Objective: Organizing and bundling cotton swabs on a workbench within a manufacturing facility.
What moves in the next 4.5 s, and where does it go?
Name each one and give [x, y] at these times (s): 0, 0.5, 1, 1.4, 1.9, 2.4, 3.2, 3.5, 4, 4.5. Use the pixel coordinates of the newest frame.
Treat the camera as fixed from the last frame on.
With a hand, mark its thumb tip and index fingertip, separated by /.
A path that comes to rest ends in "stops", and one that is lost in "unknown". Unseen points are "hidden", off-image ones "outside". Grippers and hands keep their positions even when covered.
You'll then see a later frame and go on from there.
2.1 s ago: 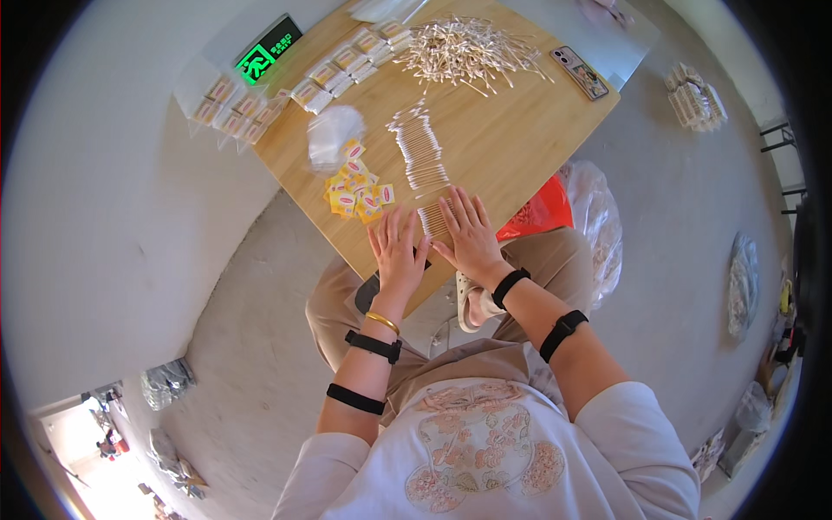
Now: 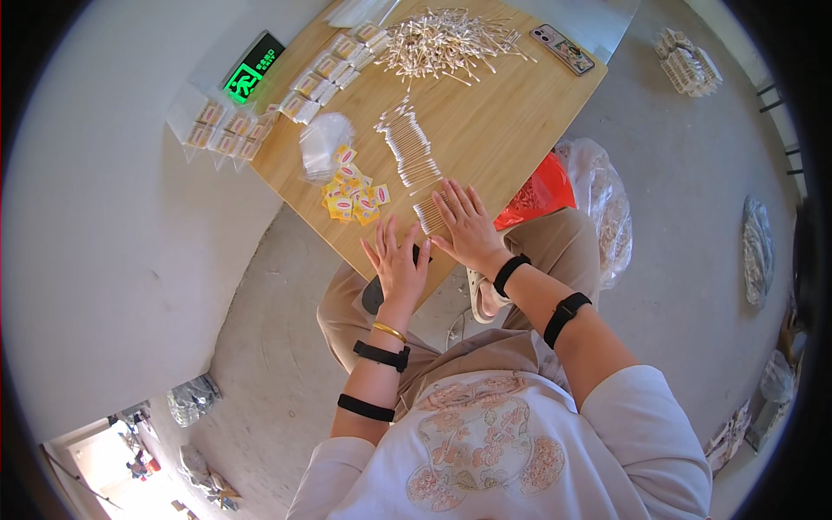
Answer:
bunch of cotton swabs: hidden hidden hidden [431, 215] [444, 213] [456, 212] [429, 213] stops
yellow paper label: [380, 194] [380, 194] [380, 194] [380, 194] [380, 194] [392, 207] [411, 226] [431, 222] stops

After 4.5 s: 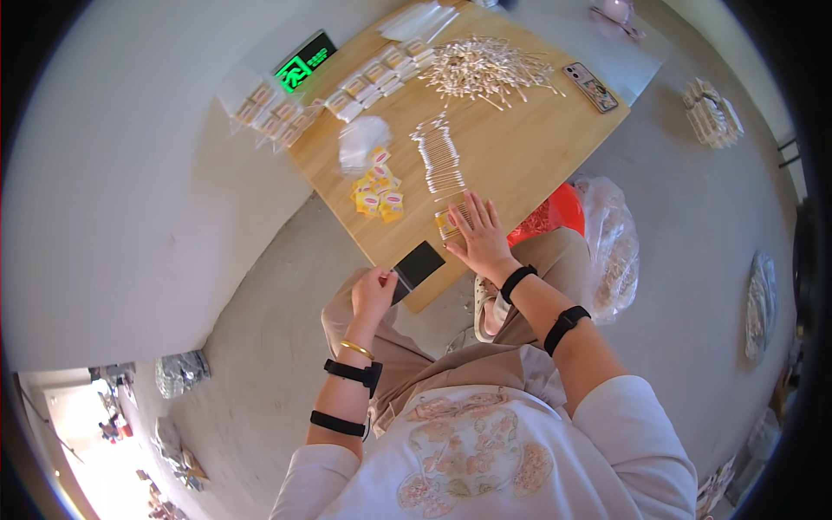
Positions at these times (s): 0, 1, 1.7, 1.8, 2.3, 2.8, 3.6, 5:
bunch of cotton swabs: [452, 222] [415, 265] [400, 278] [399, 278] [395, 281] [395, 285] [389, 289] hidden
yellow paper label: [446, 224] [408, 268] [400, 277] [401, 277] [403, 278] [407, 277] [404, 278] hidden
left hand: [393, 273]/[389, 278] [402, 273]/[396, 278] [365, 278]/[360, 285] [363, 283]/[369, 291] [383, 279]/[401, 290] [383, 280]/[405, 284] [385, 274]/[401, 277] [434, 261]/[410, 246]
right hand: [447, 245]/[452, 206] [414, 291]/[410, 252] [419, 288]/[417, 246] unknown

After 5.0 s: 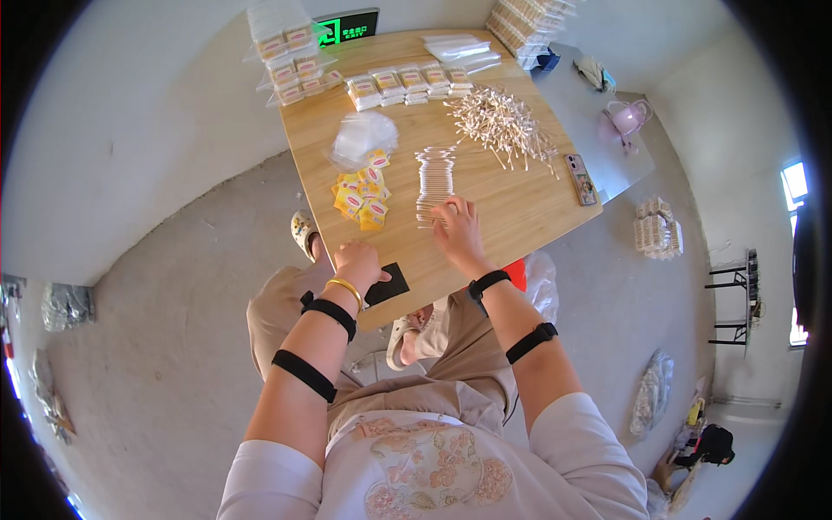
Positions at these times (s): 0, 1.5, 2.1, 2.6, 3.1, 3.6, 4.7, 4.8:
single cotton swab: hidden [440, 303] [447, 315] [443, 313] [439, 304] [448, 225] hidden hidden
left hand: [386, 281]/[364, 257] [436, 307]/[434, 300] [442, 322]/[444, 309] [443, 320]/[442, 311] [439, 313]/[438, 302] [406, 294]/[395, 275] [404, 290]/[387, 264] [404, 290]/[387, 263]
right hand: [437, 225]/[434, 212] [454, 312]/[452, 306] [455, 328]/[460, 320] [452, 324]/[455, 317] [448, 317]/[449, 309] [458, 230]/[460, 229] [437, 218]/[434, 217] unknown

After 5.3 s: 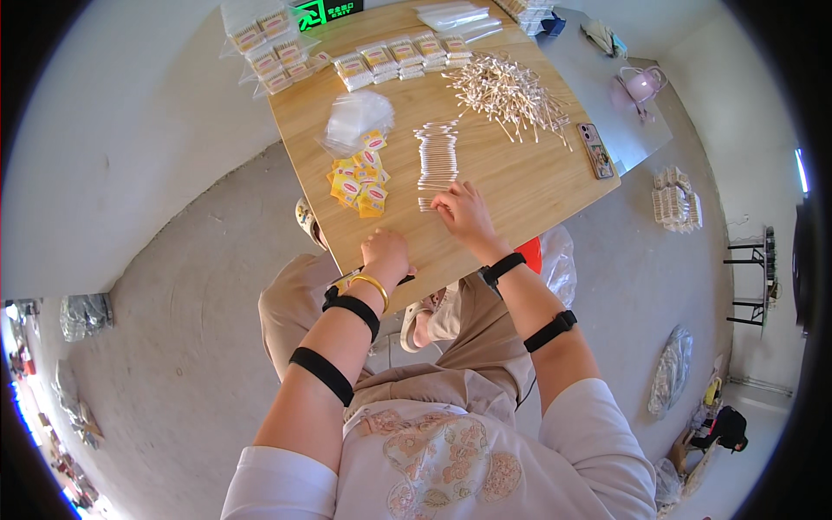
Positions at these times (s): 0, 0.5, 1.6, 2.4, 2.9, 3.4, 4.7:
left hand: [412, 275]/[392, 248] [410, 276]/[390, 247] [410, 276]/[390, 246] [410, 276]/[389, 244] [410, 276]/[390, 244] [407, 276]/[389, 246] [439, 224]/[414, 183]
right hand: [440, 206]/[436, 205] [444, 193]/[439, 191] [445, 181]/[439, 180] [443, 175]/[438, 175] [444, 175]/[438, 175] [439, 207]/[445, 179] [423, 223]/[440, 184]

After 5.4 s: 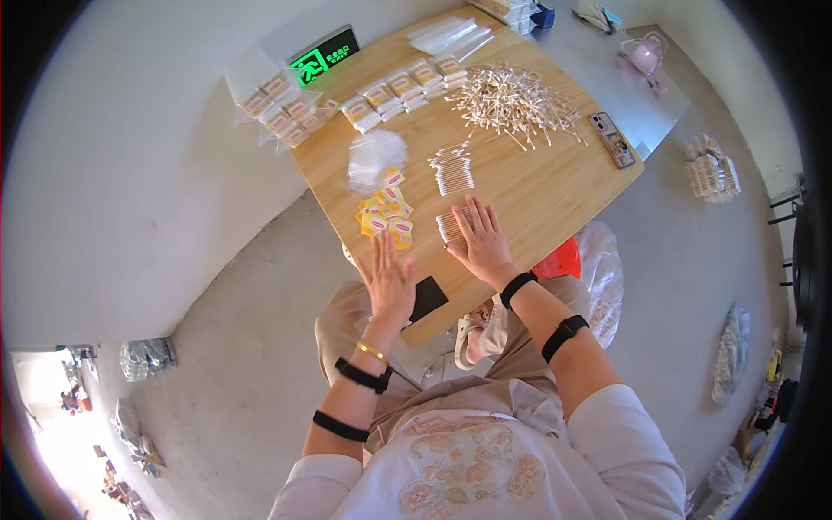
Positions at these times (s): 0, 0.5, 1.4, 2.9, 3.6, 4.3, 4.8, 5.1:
bunch of cotton swabs: [454, 227] [416, 293] [409, 303] [405, 304] [398, 294] [402, 294] [400, 301] [399, 306]
left hand: [415, 261]/[387, 234] [357, 301]/[364, 300] [365, 298]/[384, 307] [373, 295]/[381, 303] [395, 300]/[391, 299] [395, 293]/[355, 280] [386, 307]/[359, 287] [415, 292]/[399, 274]
right hand: [447, 246]/[457, 206] [423, 305]/[419, 271] [405, 330]/[404, 287] [425, 313]/[415, 273] [425, 294]/[410, 265] [430, 299]/[416, 274] [436, 280]/[430, 259] [477, 272]/[477, 253]

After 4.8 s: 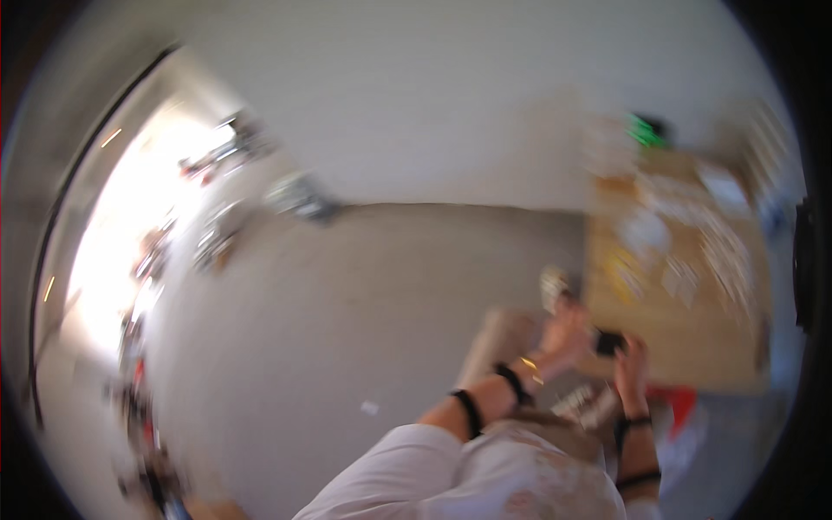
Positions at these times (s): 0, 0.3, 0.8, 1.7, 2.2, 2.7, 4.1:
left hand: [572, 330]/[567, 301] [596, 338]/[597, 315] [588, 333]/[586, 307] [588, 338]/[587, 308] stops
right hand: [609, 343]/[618, 325] [639, 359]/[649, 346] [664, 308]/[668, 293] [668, 297]/[666, 288] [672, 292]/[668, 285] [672, 291]/[668, 284] [676, 284]/[671, 281]

